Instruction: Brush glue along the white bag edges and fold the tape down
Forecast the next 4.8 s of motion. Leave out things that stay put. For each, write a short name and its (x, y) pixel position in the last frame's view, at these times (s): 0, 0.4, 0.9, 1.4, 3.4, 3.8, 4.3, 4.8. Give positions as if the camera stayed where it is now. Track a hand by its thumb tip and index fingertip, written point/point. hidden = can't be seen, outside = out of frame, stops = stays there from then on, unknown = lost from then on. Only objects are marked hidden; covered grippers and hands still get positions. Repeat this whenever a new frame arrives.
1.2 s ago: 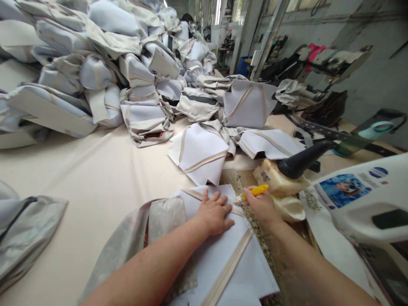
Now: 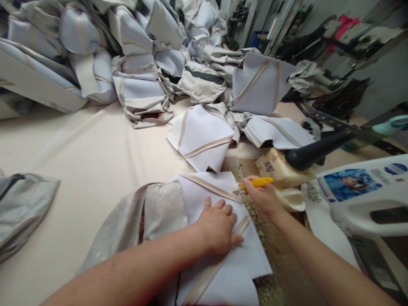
yellow-handled glue brush: (254, 184) (266, 203) (271, 208) (296, 252) (244, 191) (208, 153) (270, 199) (274, 286)
white and grey bag with beige tape: (185, 236) (184, 235) (182, 231) (180, 226) hidden outside outside outside
white and grey bag with beige tape: (203, 136) (203, 136) (203, 136) (203, 136) (203, 136) (197, 135) (145, 206) (182, 243)
right hand: (245, 180)/(246, 189) (255, 198)/(257, 209) (261, 203)/(262, 216) (280, 241)/(282, 258) (221, 189)/(224, 179) (209, 154)/(204, 155) (228, 193)/(231, 192) (247, 286)/(253, 273)

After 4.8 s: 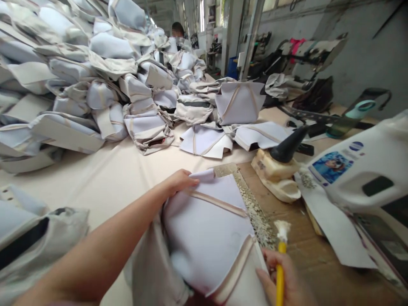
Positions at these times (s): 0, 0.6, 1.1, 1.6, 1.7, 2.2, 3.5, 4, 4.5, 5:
yellow-handled glue brush: (280, 263) (276, 226) (241, 174) (241, 176) (244, 181) (258, 198) (296, 272) (303, 284) (300, 282) (335, 298)
white and grey bag with beige tape: (198, 242) (206, 235) (204, 235) (203, 236) (202, 237) (199, 231) (197, 230) (197, 227) (197, 229) (196, 231)
left hand: (199, 182)/(195, 185) (246, 229)/(243, 214) (244, 227)/(243, 215) (243, 226)/(242, 215) (242, 225)/(241, 215) (258, 280)/(250, 243) (252, 274)/(250, 245) (251, 271)/(257, 261) (251, 271)/(257, 262) (238, 305)/(254, 289)
right hand: (257, 267)/(262, 258) (264, 228)/(259, 216) (237, 169)/(236, 179) (236, 172)/(236, 180) (238, 176)/(238, 185) (248, 194)/(248, 202) (281, 259)/(288, 282) (285, 269)/(294, 294) (281, 262)/(284, 281) (313, 281)/(304, 288)

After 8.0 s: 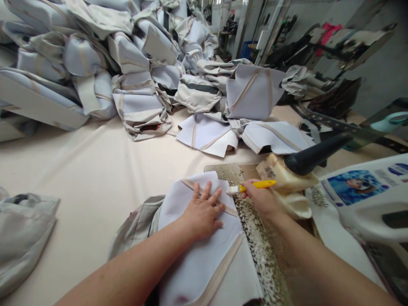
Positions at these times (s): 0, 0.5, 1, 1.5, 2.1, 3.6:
yellow-handled glue brush: hidden (254, 202) (251, 201) (259, 212) (259, 212) (301, 289)

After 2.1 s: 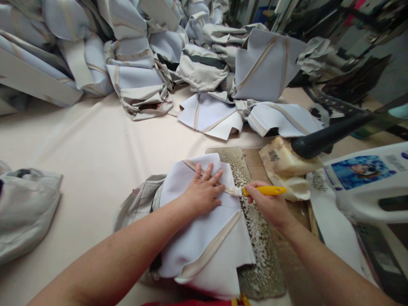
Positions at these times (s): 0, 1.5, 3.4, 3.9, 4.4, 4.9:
yellow-handled glue brush: (259, 191) (291, 257) (208, 141) (207, 131) (224, 48) (270, 215)
white and grey bag with beige tape: (191, 223) (188, 215) hidden hidden (16, 152) (16, 152)
white and grey bag with beige tape: (210, 116) (210, 116) (210, 116) (205, 118) (202, 83) (182, 222)
right hand: (247, 188)/(248, 194) (270, 242)/(272, 258) (207, 149)/(203, 142) (209, 134)/(206, 132) (219, 58)/(216, 56) (256, 210)/(256, 205)

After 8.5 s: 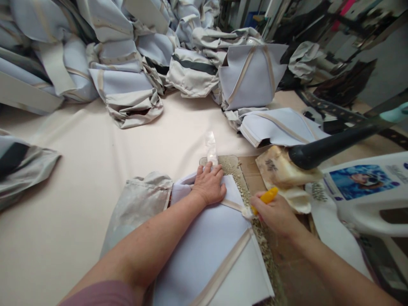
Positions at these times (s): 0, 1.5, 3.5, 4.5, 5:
yellow-handled glue brush: (262, 201) (270, 209) outside (342, 247) (240, 163)
white and grey bag with beige tape: (191, 242) (187, 246) (189, 253) (170, 241) (175, 223)
left hand: (225, 185)/(224, 173) (236, 236)/(237, 215) (180, 196)/(176, 191) outside/(194, 289) (219, 205)/(223, 189)
right hand: (252, 196)/(259, 209) (261, 200)/(259, 212) (319, 298)/(305, 295) (322, 230)/(309, 228) (235, 159)/(232, 167)

